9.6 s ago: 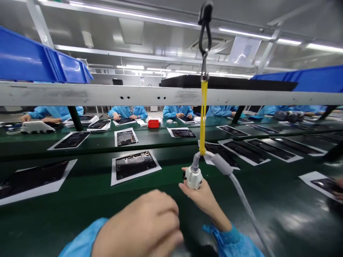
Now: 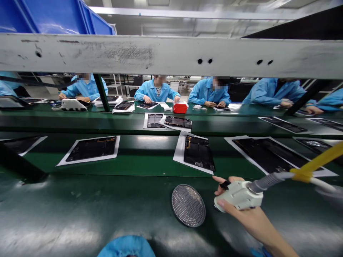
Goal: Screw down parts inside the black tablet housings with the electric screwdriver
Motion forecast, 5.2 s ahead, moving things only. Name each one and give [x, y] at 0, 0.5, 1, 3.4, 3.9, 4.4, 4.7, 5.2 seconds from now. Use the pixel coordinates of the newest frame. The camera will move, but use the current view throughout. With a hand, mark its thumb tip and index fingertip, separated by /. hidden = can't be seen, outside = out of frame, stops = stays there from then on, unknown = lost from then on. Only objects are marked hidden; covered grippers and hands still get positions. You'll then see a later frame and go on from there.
white electric screwdriver: [238, 196] [241, 202] [242, 187] [319, 183] [310, 182] [291, 181] [279, 179] [273, 192]
black tablet housing on white sheet: [198, 153] [198, 153] [198, 153] hidden [204, 256] outside outside outside
right hand: [219, 195]/[226, 182] [219, 196]/[222, 187] [224, 186]/[227, 188] [294, 179]/[286, 179] [282, 179]/[277, 180] [269, 179]/[262, 179] [256, 178]/[250, 175] [239, 184]/[244, 175]

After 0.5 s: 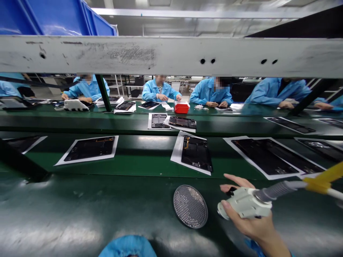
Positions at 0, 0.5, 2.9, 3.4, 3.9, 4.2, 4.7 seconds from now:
white electric screwdriver: [244, 204] [245, 189] [326, 185] [316, 184] [296, 182] [283, 181] [278, 194]
black tablet housing on white sheet: [196, 153] [196, 153] hidden outside outside outside outside
right hand: [221, 197]/[224, 188] [226, 187]/[230, 190] [299, 181]/[291, 181] [287, 181]/[281, 182] [273, 181]/[266, 181] [260, 180]/[253, 176] [242, 185]/[247, 176]

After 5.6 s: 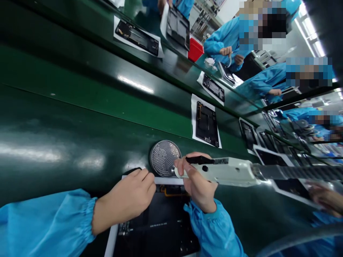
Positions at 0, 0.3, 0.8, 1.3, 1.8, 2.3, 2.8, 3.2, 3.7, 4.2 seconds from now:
white electric screwdriver: [220, 171] [219, 172] [246, 206] [236, 205] [227, 203] [224, 202] [228, 176] [225, 174] [225, 177] [225, 201]
black tablet housing on white sheet: [156, 223] [155, 225] [153, 227] [151, 228] [152, 230] [152, 231] [154, 227] [154, 229] [154, 229] [152, 232]
left hand: [146, 188]/[148, 190] [143, 190]/[146, 192] [154, 184]/[154, 189] [158, 188]/[158, 187] [156, 198]/[152, 198] [158, 199]/[153, 198] [160, 202]/[162, 191] [162, 205]/[162, 191] [163, 205]/[161, 191] [163, 201]/[159, 190]
right hand: [185, 162]/[190, 158] [184, 163]/[189, 158] [197, 186]/[203, 180] [190, 188]/[194, 181] [184, 187]/[186, 180] [180, 185]/[183, 184] [192, 164]/[198, 159] [189, 165]/[194, 159] [192, 166]/[199, 160] [179, 186]/[182, 179]

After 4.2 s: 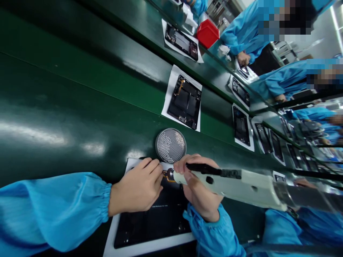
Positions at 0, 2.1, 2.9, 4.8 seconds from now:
white electric screwdriver: [230, 186] hidden [284, 163] outside
black tablet housing on white sheet: [153, 211] [128, 181] hidden hidden
black tablet housing on white sheet: [184, 102] [184, 102] [155, 88] [176, 212]
left hand: [165, 185]/[162, 175] [98, 100]/[102, 107] [124, 100]/[121, 96] [141, 169]/[140, 169]

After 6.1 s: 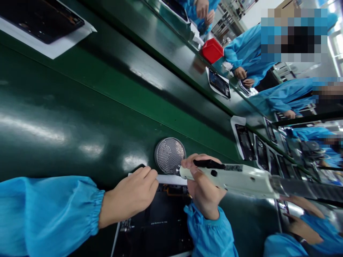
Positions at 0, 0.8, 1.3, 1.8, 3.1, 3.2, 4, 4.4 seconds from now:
white electric screwdriver: [233, 179] [220, 175] [241, 206] hidden [240, 185] [238, 184] [229, 181] [247, 216]
left hand: [149, 184]/[149, 189] [146, 181]/[148, 186] [157, 180]/[158, 182] [160, 192]/[156, 190] [163, 199]/[163, 189] [163, 199]/[163, 190] [162, 200]/[161, 191] [163, 198]/[157, 193]
right hand: [192, 165]/[199, 161] [190, 165]/[195, 159] [198, 188]/[204, 180] unknown

